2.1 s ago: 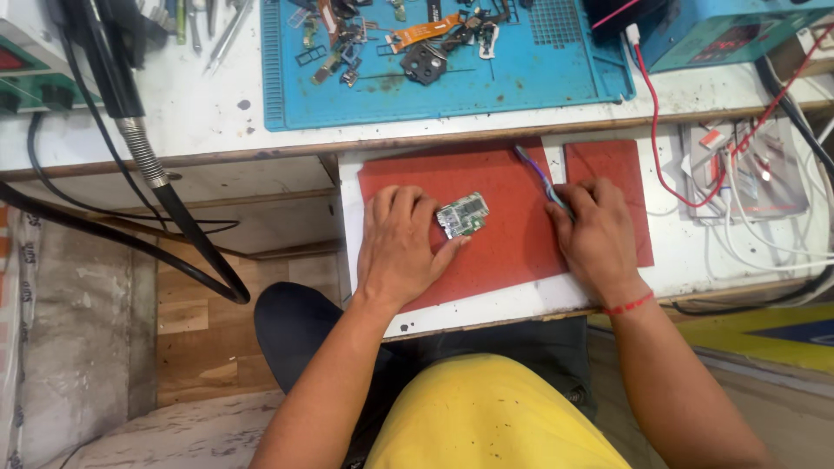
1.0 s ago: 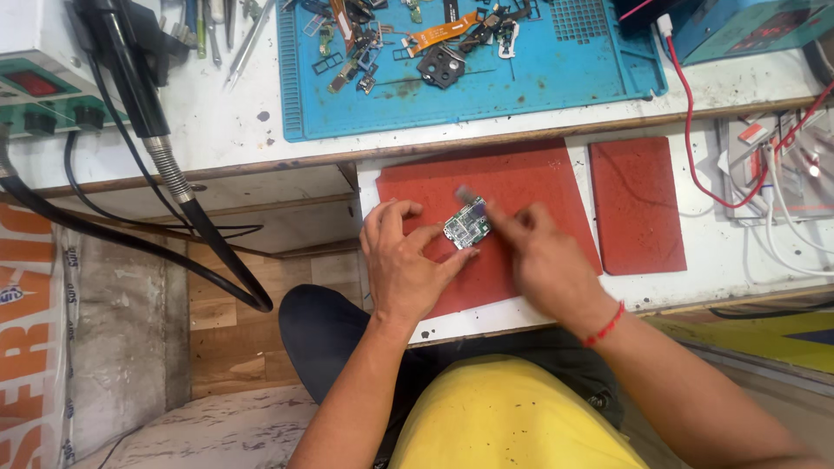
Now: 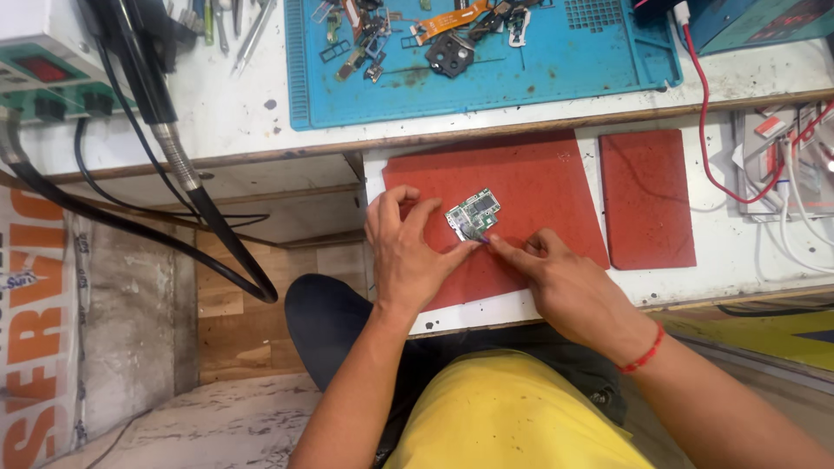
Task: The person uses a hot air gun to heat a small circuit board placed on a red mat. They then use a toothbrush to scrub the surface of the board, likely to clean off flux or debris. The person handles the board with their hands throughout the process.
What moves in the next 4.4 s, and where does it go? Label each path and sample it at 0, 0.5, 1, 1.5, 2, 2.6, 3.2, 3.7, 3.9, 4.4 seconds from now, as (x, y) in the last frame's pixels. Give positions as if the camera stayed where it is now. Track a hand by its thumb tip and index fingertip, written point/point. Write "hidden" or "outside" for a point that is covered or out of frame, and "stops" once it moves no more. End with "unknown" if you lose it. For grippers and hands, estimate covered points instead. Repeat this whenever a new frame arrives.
purple and blue toothbrush: (477, 234) (466, 231) (482, 206) (474, 219) (476, 225) (471, 227) (474, 222) (474, 229) (472, 228) (486, 204)
left hand: (469, 245)/(437, 205) (468, 244)/(444, 212) (471, 247)/(440, 226) (470, 249)/(440, 215) (474, 245)/(448, 219) (470, 245)/(445, 220) (470, 251)/(449, 217) (469, 247)/(447, 214) (469, 247)/(444, 220) (471, 247)/(442, 225)
right hand: (526, 262)/(475, 220) (525, 259)/(486, 222) (523, 252)/(493, 210) (520, 254)/(481, 216) (532, 250)/(496, 211) (527, 259)/(488, 220) (531, 268)/(490, 223) (523, 263)/(484, 225) (521, 261)/(486, 220) (531, 259)/(494, 217)

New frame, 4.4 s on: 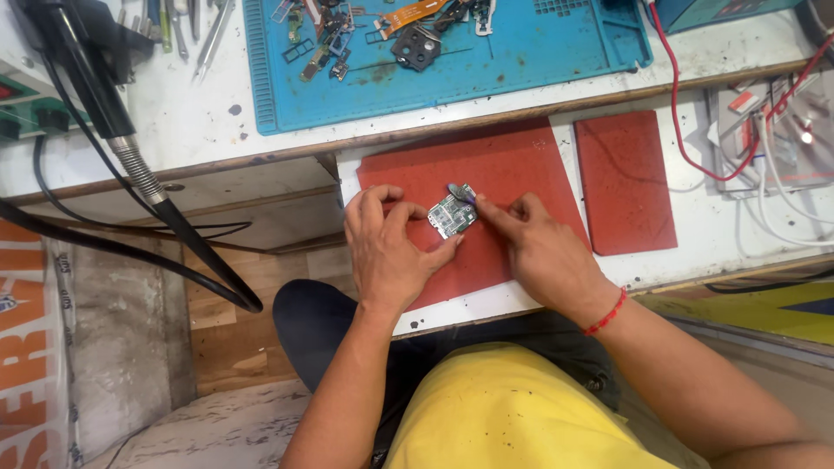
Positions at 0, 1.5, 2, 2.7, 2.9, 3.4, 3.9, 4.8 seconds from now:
purple and blue toothbrush: (467, 197) (462, 194) (454, 212) (447, 231) (458, 234) (438, 225) (453, 213) (465, 212)
right hand: (515, 249)/(476, 209) (503, 247)/(468, 208) (502, 252)/(468, 214) (515, 260)/(471, 224) (507, 260)/(462, 223) (505, 259)/(458, 221) (518, 245)/(477, 204) (514, 241)/(475, 205)

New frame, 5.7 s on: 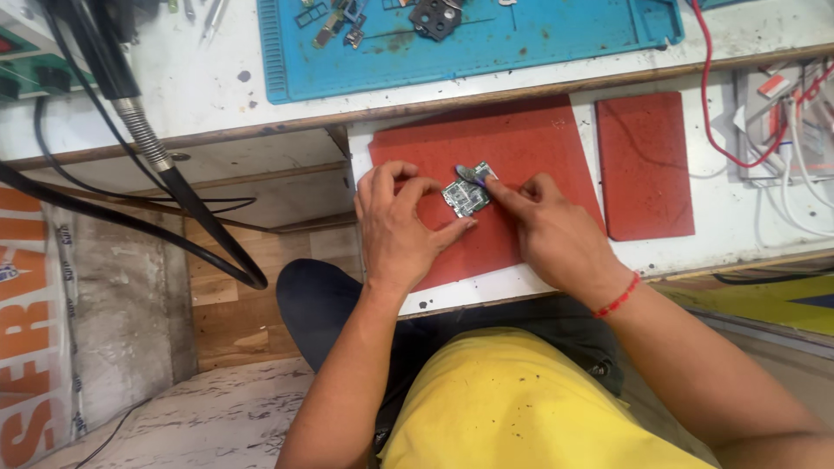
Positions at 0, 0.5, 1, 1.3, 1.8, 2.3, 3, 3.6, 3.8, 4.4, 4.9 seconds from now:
purple and blue toothbrush: (474, 179) (452, 193) (474, 195) (467, 208) (480, 196) (478, 195) (478, 199) (481, 194) (480, 196) (488, 175) (455, 192)
right hand: (523, 235)/(484, 195) (513, 238)/(468, 197) (519, 244)/(479, 199) (525, 247)/(486, 206) (524, 226)/(487, 188) (533, 239)/(492, 198) (529, 230)/(492, 191) (529, 232)/(497, 187) (520, 230)/(492, 190) (525, 228)/(495, 191) (516, 243)/(467, 200)

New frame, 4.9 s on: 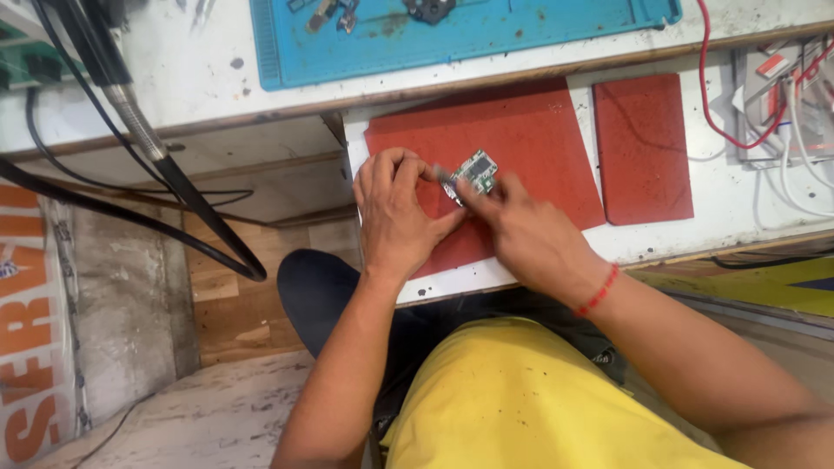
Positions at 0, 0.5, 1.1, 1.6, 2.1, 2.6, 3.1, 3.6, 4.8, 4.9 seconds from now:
purple and blue toothbrush: (450, 180) (478, 187) (476, 159) (477, 157) (481, 205) (470, 194) (464, 202) (465, 192) (475, 162) (468, 183)
right hand: (512, 229)/(462, 187) (518, 224)/(485, 183) (517, 204)/(490, 164) (523, 213)/(485, 176) (528, 228)/(485, 190) (531, 227)/(489, 189) (527, 227)/(486, 189) (525, 218)/(485, 184) (522, 209)/(488, 170) (515, 214)/(481, 178)

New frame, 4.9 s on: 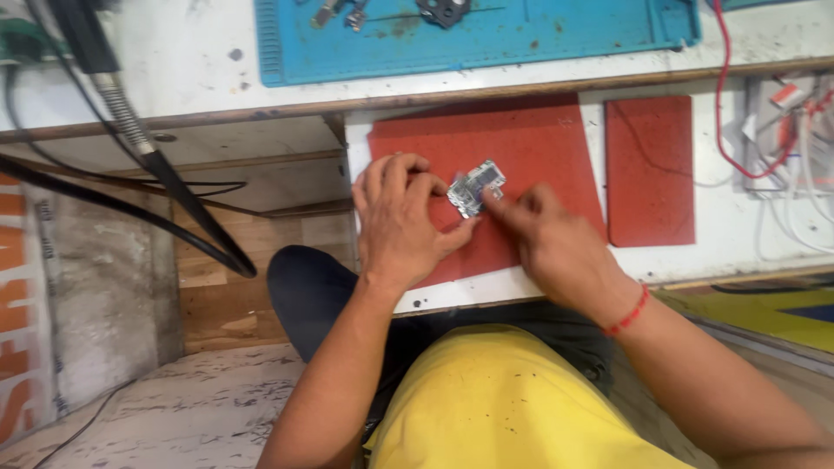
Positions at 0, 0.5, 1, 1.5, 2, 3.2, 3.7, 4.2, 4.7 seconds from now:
purple and blue toothbrush: (476, 191) (471, 199) (470, 199) (472, 200) (480, 178) (487, 167) (457, 182) (484, 186) (470, 202)
right hand: (522, 227)/(489, 187) (519, 229)/(482, 193) (526, 230)/(490, 192) (525, 232)/(490, 191) (530, 227)/(495, 181) (532, 230)/(496, 189) (514, 242)/(471, 198) (522, 239)/(490, 202) (518, 237)/(487, 198)

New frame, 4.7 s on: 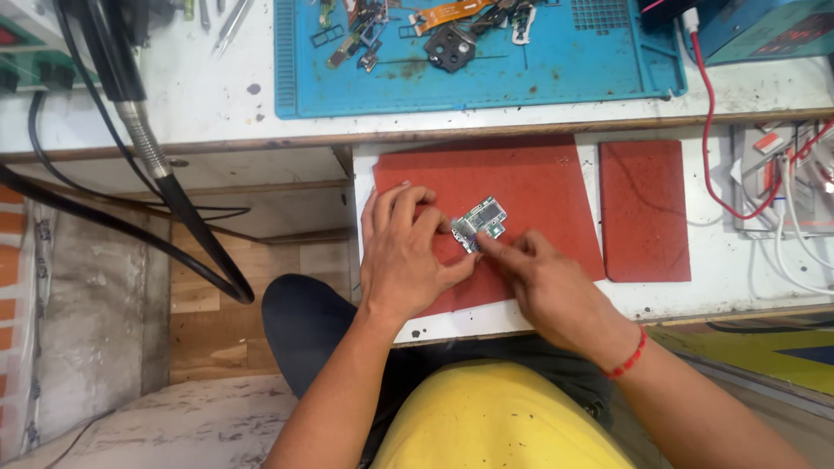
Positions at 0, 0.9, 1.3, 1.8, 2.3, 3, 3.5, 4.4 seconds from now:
purple and blue toothbrush: (470, 234) (479, 222) (494, 199) (484, 220) (475, 222) (450, 223) (471, 227) (480, 223)
left hand: (469, 260)/(441, 236) (468, 260)/(442, 232) (470, 258)/(445, 227) (469, 262)/(445, 229) (466, 247)/(439, 210) (465, 260)/(441, 215) (468, 254)/(444, 223) (473, 260)/(448, 227)
right hand: (517, 270)/(487, 232) (517, 264)/(488, 223) (533, 261)/(501, 220) (527, 271)/(495, 229) (521, 254)/(490, 215) (509, 268)/(475, 229) (520, 264)/(483, 223) (521, 259)/(495, 218)

